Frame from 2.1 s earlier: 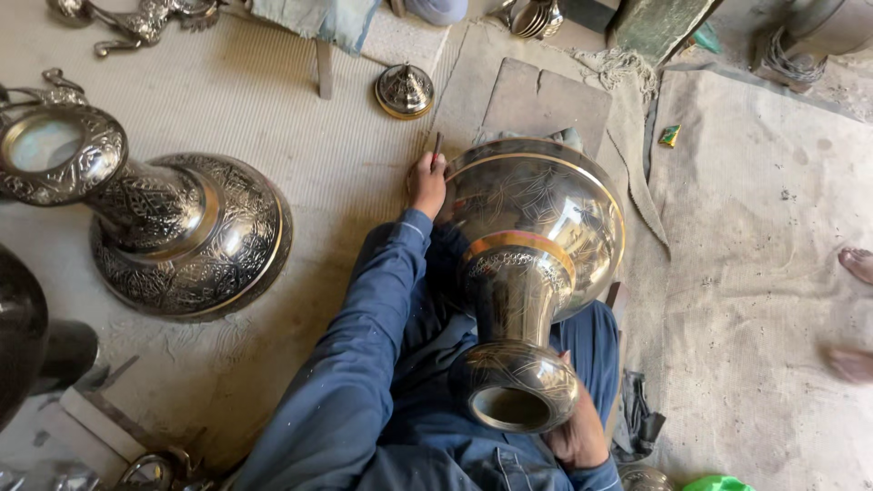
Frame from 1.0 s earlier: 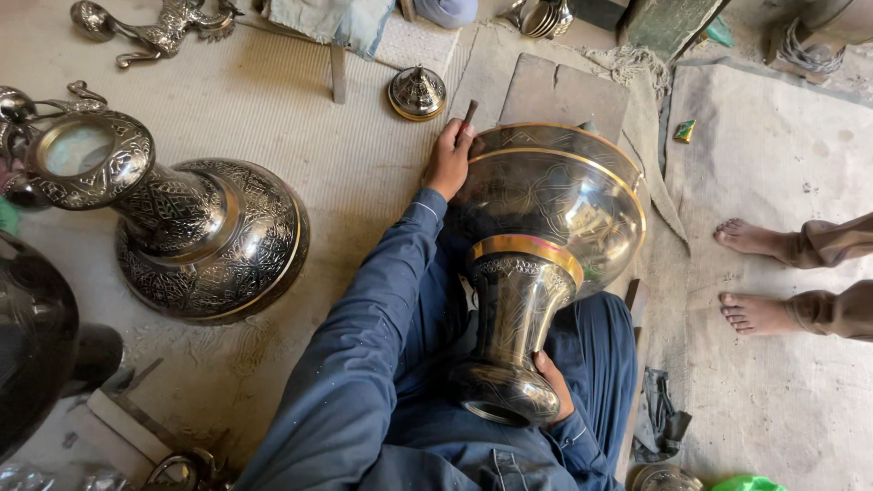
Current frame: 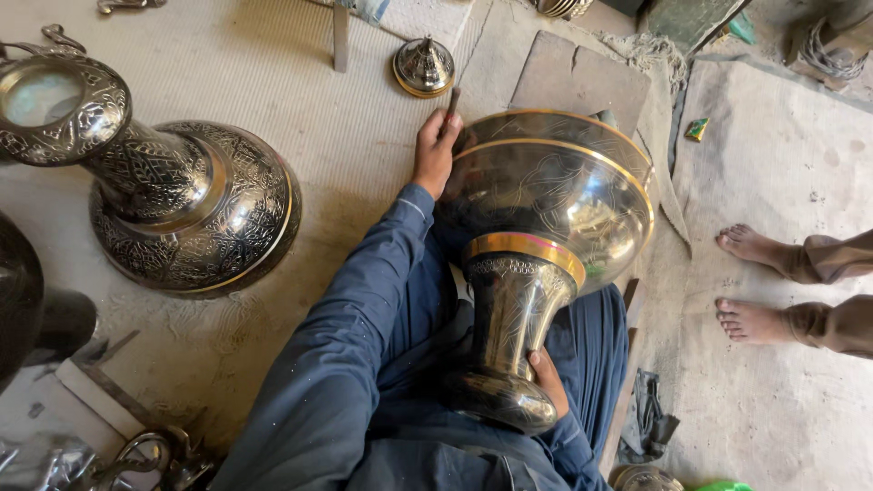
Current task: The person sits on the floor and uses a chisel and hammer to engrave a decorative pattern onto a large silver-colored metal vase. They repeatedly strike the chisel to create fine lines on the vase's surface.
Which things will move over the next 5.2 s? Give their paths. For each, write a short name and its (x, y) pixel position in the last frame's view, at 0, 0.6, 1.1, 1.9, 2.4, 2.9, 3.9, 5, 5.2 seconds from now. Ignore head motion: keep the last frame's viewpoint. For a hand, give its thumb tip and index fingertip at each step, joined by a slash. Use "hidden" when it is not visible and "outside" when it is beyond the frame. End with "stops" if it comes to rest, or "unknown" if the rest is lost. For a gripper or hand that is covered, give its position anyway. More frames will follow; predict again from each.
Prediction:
small metal chisel with red band: (449, 115) (430, 140) (421, 147) (507, 227) (575, 289) stops
wooden stick mallet: (619, 398) (619, 398) (619, 398) (617, 388) (638, 370) (624, 350) (656, 344) stops
left hand: (464, 103)/(462, 121) (443, 118)/(449, 131) (431, 134)/(431, 133) unknown
right hand: (535, 347)/(516, 325) (525, 343)/(515, 312) (632, 362)/(640, 358) (598, 383)/(624, 389) (614, 387)/(640, 369) (592, 384)/(622, 353) (622, 386)/(657, 353) stops

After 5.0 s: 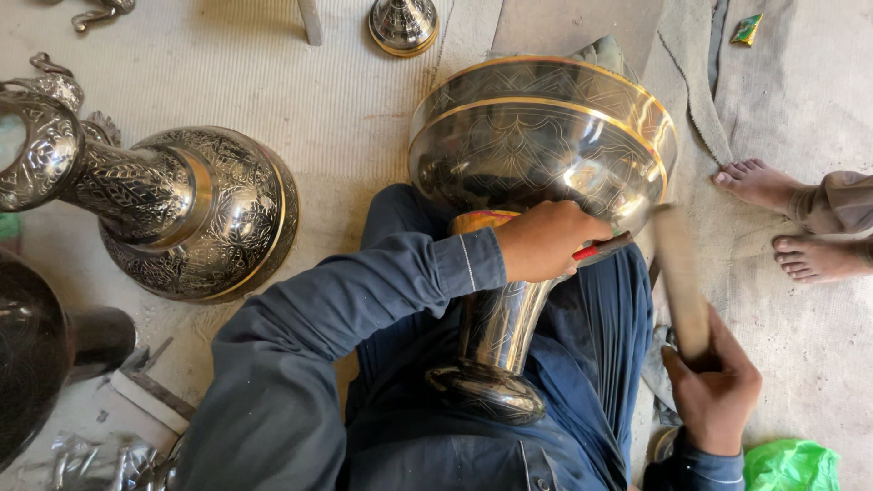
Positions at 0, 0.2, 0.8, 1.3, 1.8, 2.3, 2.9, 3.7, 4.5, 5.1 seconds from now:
small metal chisel with red band: (591, 251) (592, 256) (590, 265) (589, 269) (584, 271) (580, 265) (589, 246) (592, 246) (542, 235) (530, 260)
wooden stick mallet: (686, 307) (692, 307) (681, 323) (683, 330) (662, 327) (696, 315) (652, 318) (707, 295) (675, 239) (646, 285)
left hand: (575, 267)/(605, 238) (573, 278)/(601, 249) (567, 286)/(598, 261) (561, 288)/(599, 267) (559, 289)/(596, 269) (557, 288)/(587, 265) (581, 266)/(610, 227) (581, 250)/(610, 231) (550, 255)/(546, 212) (545, 265)/(535, 245)
right hand: (662, 349)/(703, 308) (659, 349)/(699, 310) (654, 362)/(690, 329) (643, 364)/(675, 341) (642, 363)/(680, 330) (654, 353)/(692, 315) (621, 350)/(661, 312) (672, 340)/(711, 293) (735, 271)/(693, 223) (719, 308)/(665, 259)

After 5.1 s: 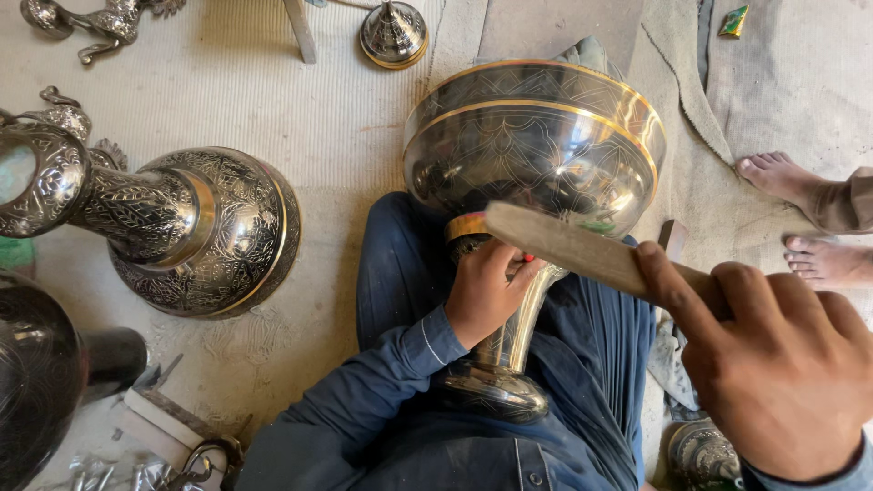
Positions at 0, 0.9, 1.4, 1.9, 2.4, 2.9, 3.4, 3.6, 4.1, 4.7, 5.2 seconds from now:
small metal chisel with red band: (528, 256) (595, 256) (594, 245) (592, 244) (539, 235) (538, 235) (573, 236) (585, 248) (579, 248) (575, 240) (571, 236)
wooden stick mallet: (641, 273) (709, 302) (691, 295) (679, 294) (660, 279) (669, 237) (695, 261) (688, 286) (687, 283) (679, 277) (687, 258)
left hand: (543, 260)/(531, 241) (584, 254)/(589, 249) (579, 262)/(614, 230) (582, 248)/(598, 236) (550, 254)/(546, 211) (547, 251)/(541, 199) (566, 254)/(583, 220) (574, 252)/(586, 244) (566, 266)/(577, 243) (560, 251)/(591, 221) (562, 255)/(587, 215)
right hand: (716, 293)/(658, 246) (663, 349)/(701, 303) (649, 336)/(688, 299) (662, 337)/(705, 293) (652, 318)/(682, 272) (699, 252)/(679, 209) (708, 307)/(720, 260) (670, 336)/(706, 293) (658, 329)/(698, 284) (655, 323)/(698, 282) (664, 304)/(709, 255)

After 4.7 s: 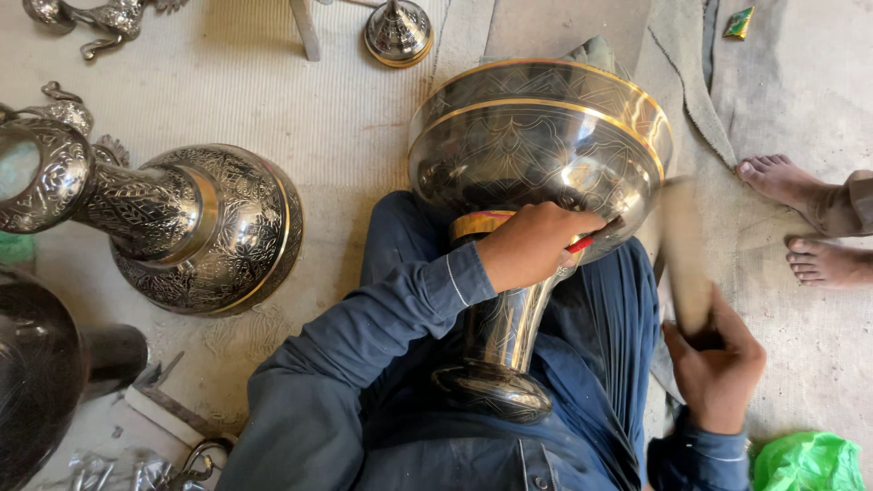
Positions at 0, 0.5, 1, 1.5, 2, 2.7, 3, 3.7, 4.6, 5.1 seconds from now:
small metal chisel with red band: (585, 241) (581, 237) (577, 236) (551, 232) (525, 248) (561, 228) (571, 233) (566, 231) (572, 240) (579, 248)
wooden stick mallet: (689, 280) (697, 260) (682, 262) (703, 233) (642, 244) (697, 263) (713, 254) (696, 266) (665, 260) (675, 281)
left hand: (569, 252)/(601, 223) (572, 256)/(597, 216) (572, 255)/(589, 219) (556, 252)/(554, 210) (542, 261)/(526, 236) (565, 250)/(565, 205) (571, 254)/(583, 216) (569, 250)/(579, 207) (563, 263)/(585, 215) (566, 270)/(596, 230)
right hand: (664, 325)/(707, 284) (674, 306)/(720, 257) (691, 306)/(714, 248) (718, 244)/(701, 205) (693, 248)/(638, 206) (716, 279)/(705, 228) (728, 288)/(729, 239) (692, 310)/(720, 262) (672, 304)/(690, 249) (664, 321)/(707, 281)

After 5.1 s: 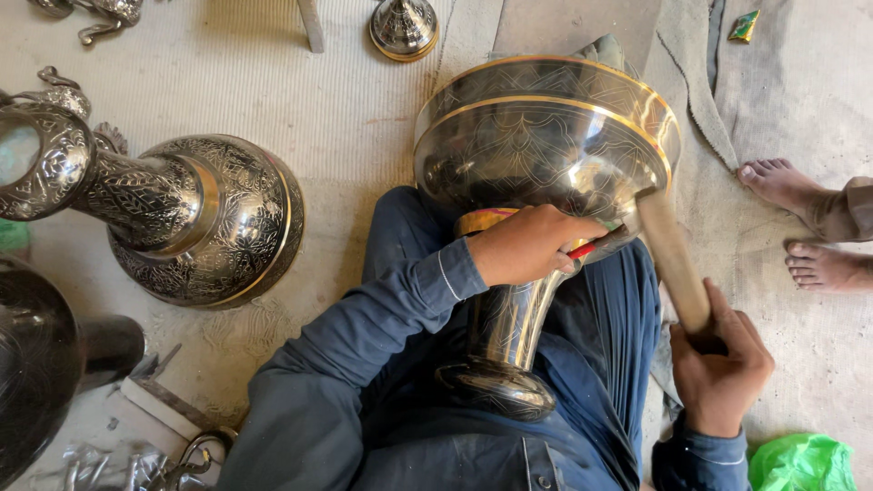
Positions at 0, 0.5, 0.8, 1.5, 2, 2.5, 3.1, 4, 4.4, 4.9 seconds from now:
small metal chisel with red band: (588, 248) (585, 246) (578, 242) (532, 234) (511, 243) (541, 234) (590, 258) (591, 249) (592, 253) (534, 232)
wooden stick mallet: (682, 282) (708, 276) (680, 272) (669, 203) (647, 221) (680, 210) (706, 291) (688, 294) (691, 296) (667, 262)
left hand: (574, 270)/(605, 230) (574, 267)/(594, 237) (570, 262)/(585, 229) (543, 256)/(534, 204) (536, 256)/(513, 246) (552, 257)/(546, 222) (572, 278)/(584, 257) (574, 268)/(602, 237) (573, 271)/(600, 244) (544, 260)/(536, 203)
right hand: (670, 322)/(714, 283) (673, 321)/(710, 276) (690, 308)/(710, 258) (699, 209)/(664, 178) (679, 225)/(617, 182) (720, 239)/(685, 191) (668, 334)/(710, 289) (660, 335)/(700, 297) (666, 335)/(708, 298) (674, 303)/(690, 259)

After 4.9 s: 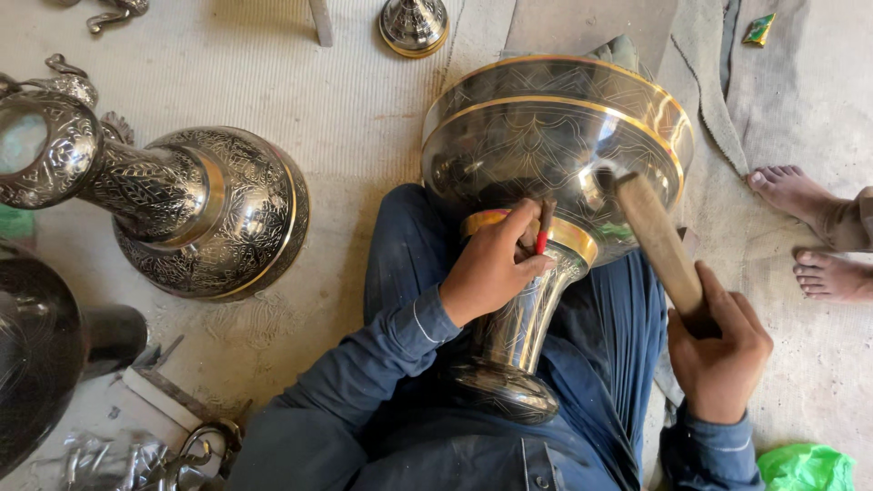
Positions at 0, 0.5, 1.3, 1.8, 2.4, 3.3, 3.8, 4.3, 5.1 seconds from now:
small metal chisel with red band: (543, 236) (560, 237) (593, 277) (589, 276) (578, 247) (551, 234) (524, 239) (531, 204) (591, 213)
wooden stick mallet: (677, 270) (705, 237) (706, 312) (668, 302) (684, 292) (704, 216) (648, 194) (693, 265) (642, 325)
left hand: (552, 265)/(546, 208) (557, 267)/(565, 216) (567, 298)/(595, 282) (564, 299)/(589, 281) (565, 275)/(592, 226) (549, 264)/(556, 222) (540, 263)/(529, 235) (547, 234)/(545, 200) (598, 243)/(602, 212)
right hand: (682, 312)/(701, 268) (721, 276)/(719, 222) (667, 341)/(711, 304) (657, 340)/(696, 303) (654, 330)/(702, 290) (714, 252)/(708, 203) (652, 180)/(624, 161) (649, 308)/(663, 278) (613, 332)/(622, 319)

